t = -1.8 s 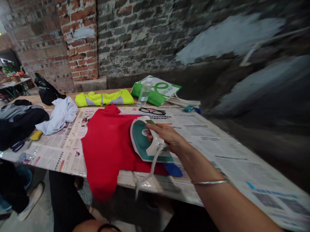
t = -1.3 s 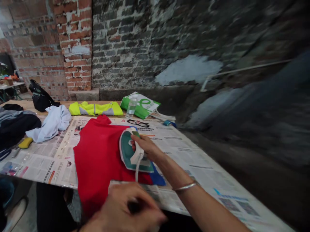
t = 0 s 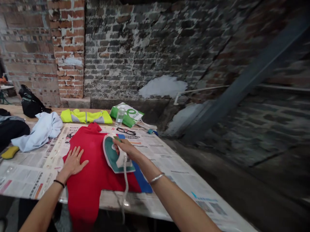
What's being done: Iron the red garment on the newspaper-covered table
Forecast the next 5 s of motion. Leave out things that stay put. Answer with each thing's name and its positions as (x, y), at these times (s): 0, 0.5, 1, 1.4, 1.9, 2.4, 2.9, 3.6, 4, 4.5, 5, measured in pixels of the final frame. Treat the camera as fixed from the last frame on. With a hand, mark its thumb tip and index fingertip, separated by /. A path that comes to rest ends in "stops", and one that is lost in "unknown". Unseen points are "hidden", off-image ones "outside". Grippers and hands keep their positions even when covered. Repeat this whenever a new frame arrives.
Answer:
teal and white iron: (117, 155) (120, 165) (121, 150) (118, 174) (112, 166) (94, 158) (122, 169) (97, 170) (121, 167) (104, 167) (126, 164)
left hand: (86, 161)/(82, 151) (87, 161)/(83, 151) (87, 161)/(83, 151) (85, 158)/(82, 151) (76, 159)/(75, 150) (64, 168)/(64, 158) (62, 167)/(64, 158) (61, 168)/(65, 159) (62, 168)/(65, 159) stops
right hand: (111, 140)/(115, 146) (113, 149)/(119, 155) (114, 135)/(118, 141) (114, 164)/(121, 167) (109, 158)/(108, 156) (99, 152)/(92, 146) (130, 159)/(119, 154) (100, 157)/(95, 156) (125, 156)/(122, 153) (109, 156)/(105, 154) (132, 151)/(130, 150)

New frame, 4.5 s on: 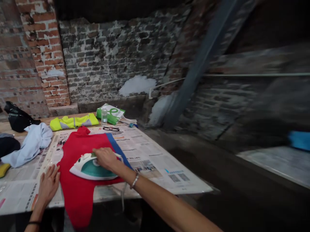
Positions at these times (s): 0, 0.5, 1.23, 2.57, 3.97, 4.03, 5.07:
teal and white iron: (94, 167) (113, 161) (112, 147) (107, 155) (86, 157) (84, 156) (85, 168)
right hand: (97, 156)/(94, 155) (116, 147)/(115, 147) (107, 135)/(110, 137) (102, 143)/(104, 145) (82, 150)/(82, 148) (81, 150)/(81, 147) (89, 160)/(82, 155)

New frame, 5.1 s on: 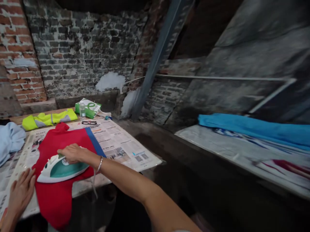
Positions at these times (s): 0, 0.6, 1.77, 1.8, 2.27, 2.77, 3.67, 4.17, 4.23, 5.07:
teal and white iron: (63, 168) (94, 148) (88, 145) (87, 144) (90, 159) (81, 158) (67, 156) (84, 164) (87, 164) (76, 168)
left hand: (31, 177)/(33, 170) (34, 180)/(34, 171) (36, 183)/(37, 174) (36, 183)/(37, 174) (37, 183)/(38, 174) (38, 183)/(38, 175) (40, 185)/(38, 175) (37, 184)/(38, 175) (38, 184)/(38, 175) (34, 181)/(35, 171)
right hand: (67, 158)/(59, 155) (94, 138)/(93, 135) (87, 139)/(87, 138) (86, 138)/(86, 138) (84, 149)/(85, 146) unknown

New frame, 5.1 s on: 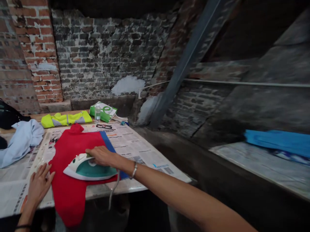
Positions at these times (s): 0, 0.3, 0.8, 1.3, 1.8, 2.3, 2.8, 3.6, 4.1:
teal and white iron: (90, 168) (112, 156) (107, 144) (115, 159) (104, 152) (109, 150) (113, 160) (80, 153) (111, 168)
right hand: (92, 160)/(87, 156) (114, 144)/(111, 141) (108, 135)/(106, 133) (116, 147)/(114, 145) (105, 143)/(103, 140) (112, 140)/(110, 137) (115, 150)/(110, 146) (81, 145)/(80, 142) (113, 160)/(106, 157)

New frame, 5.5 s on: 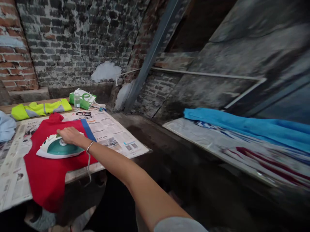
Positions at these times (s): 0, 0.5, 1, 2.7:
teal and white iron: (60, 147) (80, 147) (87, 133) (79, 138)
right hand: (62, 138)/(58, 135) (82, 139)/(79, 135) (88, 126)/(88, 123) (73, 125)/(73, 131)

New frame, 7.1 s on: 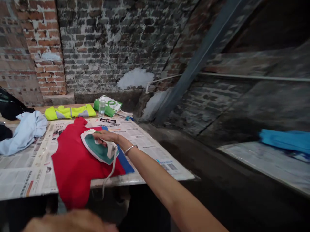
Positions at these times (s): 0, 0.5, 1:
right hand: (92, 135)/(97, 140) (93, 128)/(93, 134) unknown

